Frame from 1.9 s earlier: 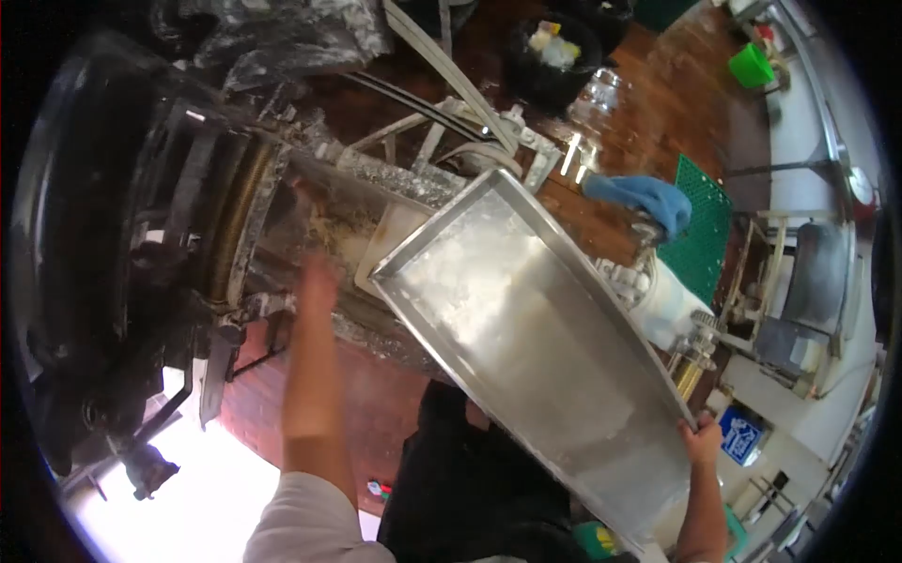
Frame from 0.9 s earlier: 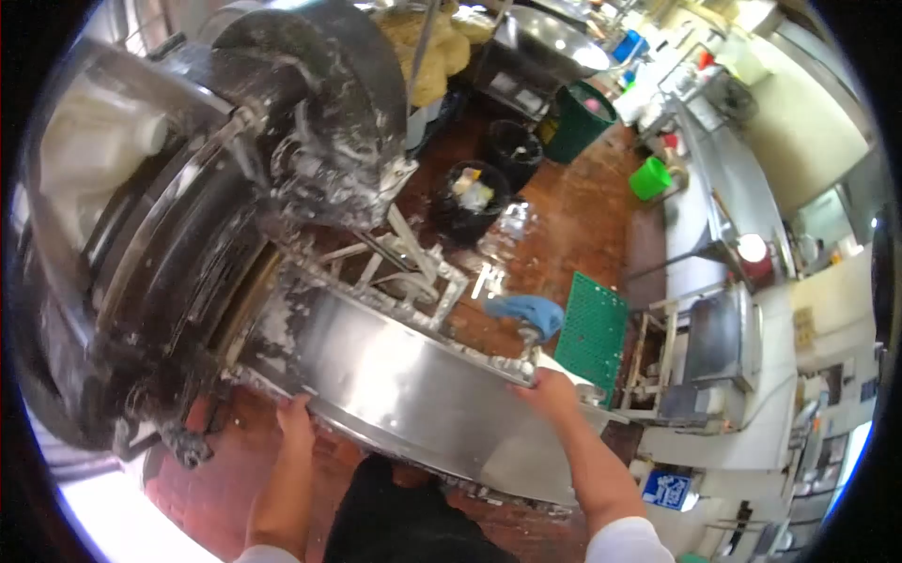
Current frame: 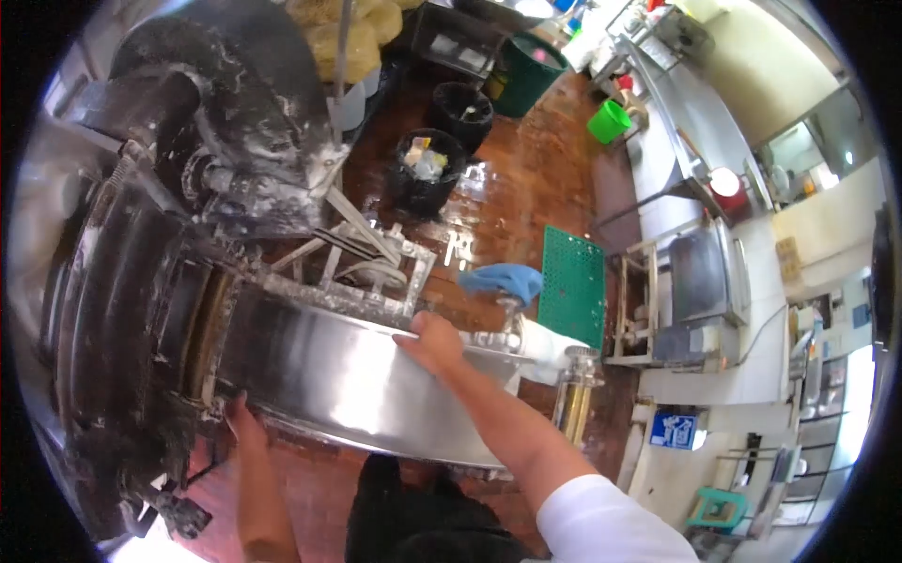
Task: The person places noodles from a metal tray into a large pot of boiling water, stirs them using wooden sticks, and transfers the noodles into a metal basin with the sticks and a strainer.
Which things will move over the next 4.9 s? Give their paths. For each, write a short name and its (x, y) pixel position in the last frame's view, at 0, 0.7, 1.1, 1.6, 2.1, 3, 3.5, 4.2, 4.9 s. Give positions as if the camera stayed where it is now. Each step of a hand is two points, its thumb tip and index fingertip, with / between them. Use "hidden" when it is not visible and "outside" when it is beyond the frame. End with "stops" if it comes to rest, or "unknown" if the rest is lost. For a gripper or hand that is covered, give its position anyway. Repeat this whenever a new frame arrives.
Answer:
rectangular metal tray: (369, 380) (403, 394) (403, 394) (403, 394) (403, 394) hidden hidden hidden hidden
left hand: (242, 393)/(245, 394) (517, 487)/(505, 491) (631, 467)/(621, 464) (674, 352)/(662, 350) (613, 283)/(601, 291) (547, 98)/(548, 100) (549, 88)/(546, 94) (525, 51)/(523, 54) (531, 57)/(531, 56)
right hand: (399, 341)/(419, 334) (643, 496)/(641, 497) (671, 464)/(665, 466) (680, 437)/(675, 443) (668, 298)/(668, 305) (634, 131)/(634, 136) (567, 53)/(564, 59) (530, 51)/(527, 54) (555, 49)/(552, 50)

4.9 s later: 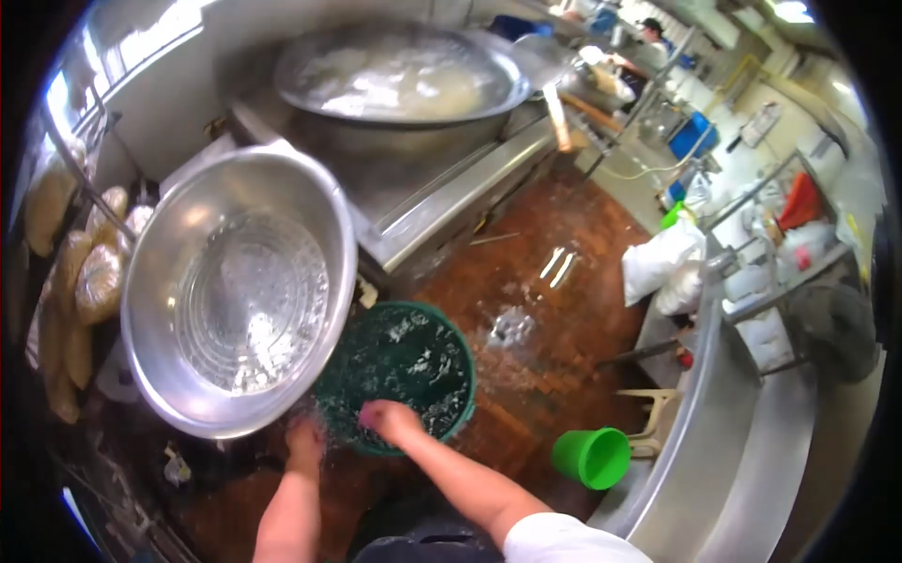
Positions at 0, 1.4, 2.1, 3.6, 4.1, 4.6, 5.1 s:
pink plastic dipper: (369, 414) hidden (392, 417) stops
long wooden stick: hidden (594, 79) (596, 75) (503, 78) (437, 90) (358, 102) (371, 70)
long wooden stick: hidden (599, 80) (599, 74) (618, 44) (568, 51) (467, 64) (523, 26)
left hand: (303, 419)/(302, 418) (551, 172)/(541, 171) (567, 148)/(551, 134) (554, 199)/(555, 205) (475, 194)/(464, 193) (396, 166)/(384, 168) (390, 57)/(380, 60)
right hand: (375, 417)/(371, 412) (642, 200)/(646, 197) (617, 127)/(611, 117) (653, 93)/(641, 83) (575, 71)/(570, 76) (474, 83)/(470, 87) (549, 66)/(540, 66)

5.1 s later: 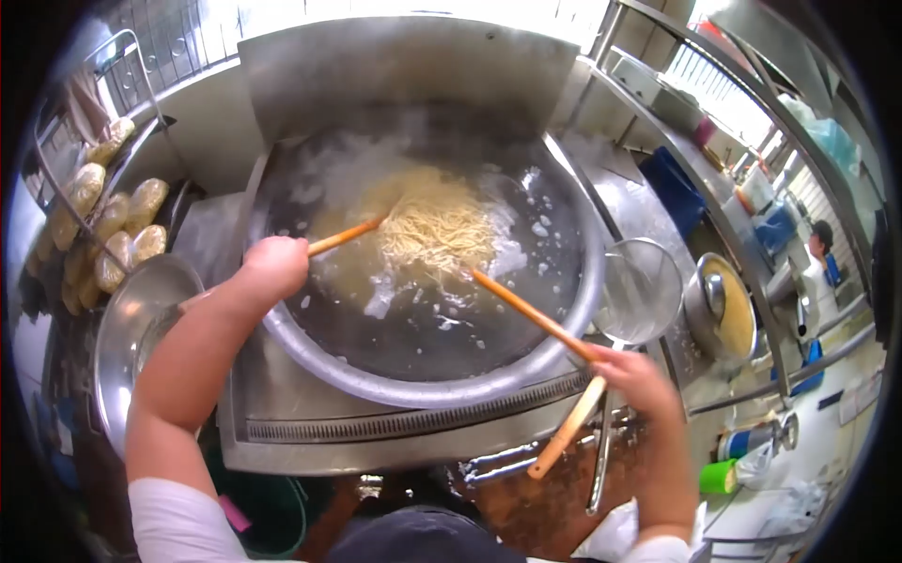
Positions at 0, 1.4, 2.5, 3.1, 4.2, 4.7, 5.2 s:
long wooden stick: (313, 249) (211, 385) (190, 290) (352, 229) (245, 310) (337, 240) (342, 315)
long wooden stick: (538, 318) (408, 416) (396, 270) (561, 288) (470, 259) (574, 277) (472, 233)
left hand: (297, 268)/(294, 260) (187, 409)/(192, 392) (167, 313)/(169, 306) (378, 233)/(378, 227) (208, 323)/(212, 318) (356, 242)/(355, 240) (372, 319)/(371, 309)
right hand: (595, 368)/(588, 351) (584, 424)/(590, 386) (420, 286)/(429, 291) (699, 400)/(694, 380) (489, 289)/(495, 273) (706, 377)/(700, 359) (505, 264)/(508, 265)

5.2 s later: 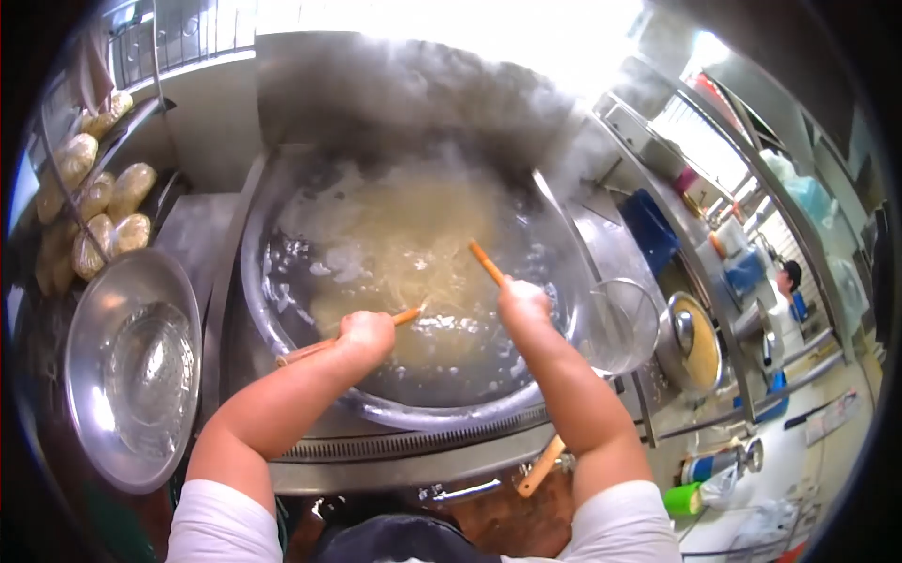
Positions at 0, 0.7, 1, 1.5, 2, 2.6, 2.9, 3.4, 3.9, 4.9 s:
long wooden stick: (352, 335) (218, 404) (171, 400) (185, 294) (334, 267) (266, 345) (192, 312) (277, 239) (361, 271) (292, 408)
long wooden stick: (489, 266) (575, 433) (456, 392) (440, 302) (621, 345) (498, 348) (457, 319) (572, 333) (583, 309) (537, 319)
left hand: (380, 340)/(378, 330) (194, 424)/(199, 412) (147, 429)/(150, 418) (167, 322)/(168, 314) (367, 274)/(364, 269) (233, 368)/(238, 368) (161, 346)/(165, 345) (297, 242)/(291, 243) (395, 276)/(393, 271) (286, 425)/(280, 416)
right hand: (510, 296)/(510, 297) (676, 514)/(680, 477) (495, 433)/(499, 414) (448, 327)/(453, 314) (724, 407)/(725, 403) (518, 364)/(523, 372) (466, 335)/(469, 344) (664, 388)/(657, 374) (622, 334)/(622, 335) (607, 369)/(607, 358)

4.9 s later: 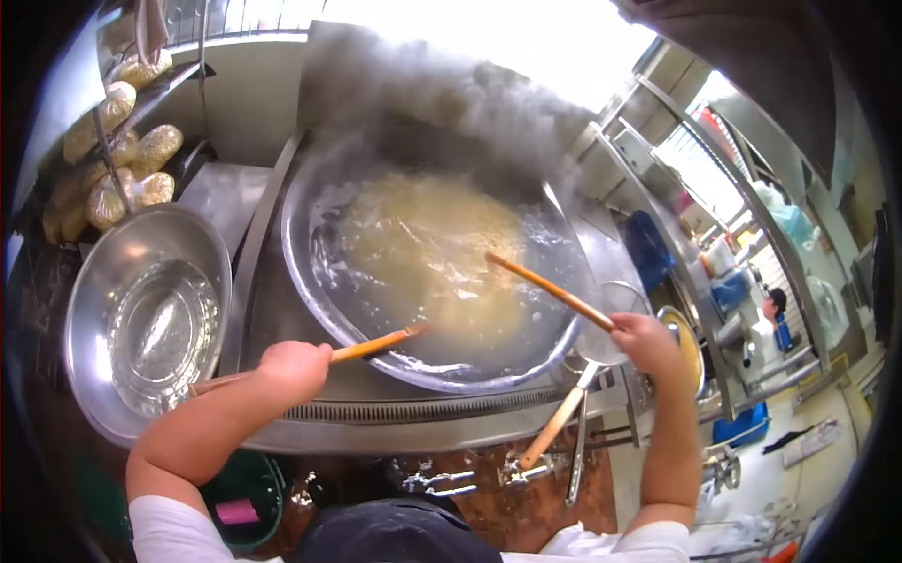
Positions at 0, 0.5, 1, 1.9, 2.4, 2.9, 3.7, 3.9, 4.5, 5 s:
long wooden stick: (331, 356) (253, 348) (245, 223) (353, 300) (256, 345) (193, 318) (194, 286) (250, 250) (339, 285) (308, 332)
long wooden stick: (557, 291) (533, 334) (480, 276) (511, 242) (520, 307) (575, 352) (451, 267) (470, 268) (611, 344) (519, 323)
left hand: (324, 372)/(317, 365) (224, 370)/(225, 356) (228, 245)/(224, 243) (384, 302)/(380, 300) (243, 362)/(246, 351) (174, 342)/(176, 330) (166, 319)/(165, 310) (227, 270)/(225, 265) (359, 296)/(357, 287) (303, 346)/(297, 339)
right hand: (613, 334)/(611, 328) (578, 365)/(573, 355) (486, 289)/(486, 284) (532, 261)/(533, 265) (568, 352)/(562, 337) (698, 433)/(701, 394) (459, 289)/(461, 283) (484, 293)/(485, 286) (667, 370)/(664, 366) (549, 361)/(545, 352)

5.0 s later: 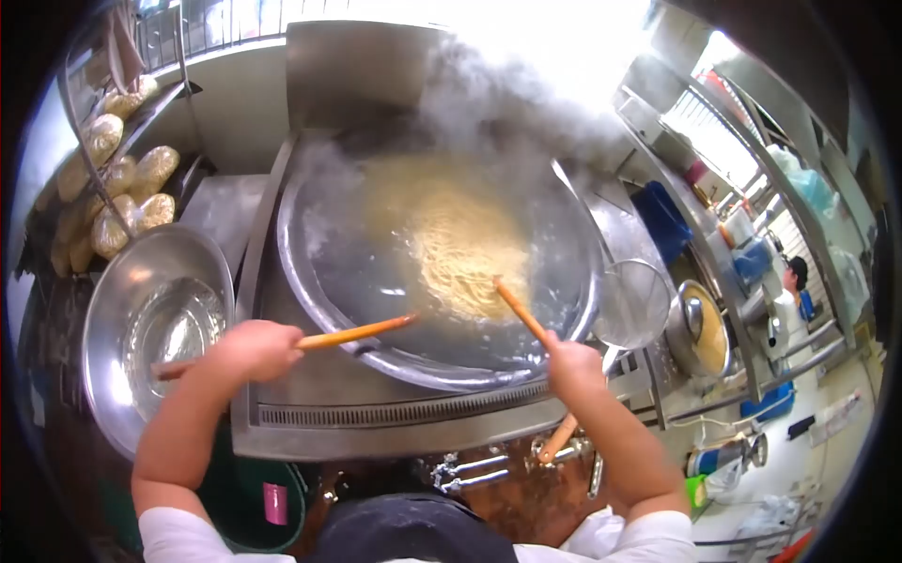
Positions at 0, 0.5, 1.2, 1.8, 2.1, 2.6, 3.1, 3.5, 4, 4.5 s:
long wooden stick: (303, 343) (204, 324) (296, 178) (388, 234) (373, 269) (304, 315) (245, 295) (348, 192) (381, 291) (303, 407)
long wooden stick: (526, 315) (521, 342) (493, 263) (622, 276) (512, 233) (560, 328) (493, 269) (541, 261) (588, 282) (529, 317)
left hand: (298, 358)/(293, 350) (170, 355)/(172, 347) (283, 193)/(278, 188) (417, 237)/(413, 235) (407, 269)/(403, 263) (320, 326)/(319, 316) (200, 323)/(202, 317) (347, 209)/(340, 209) (415, 296)/(412, 291) (307, 423)/(305, 414)
right hand: (560, 354)/(556, 344) (590, 374)/(578, 361) (512, 294)/(509, 284) (667, 300)/(662, 293) (536, 253)/(538, 268) (618, 385)/(614, 362) (500, 286)/(499, 278) (587, 305)/(581, 298) (634, 302)/(631, 297) (562, 368)/(563, 350)

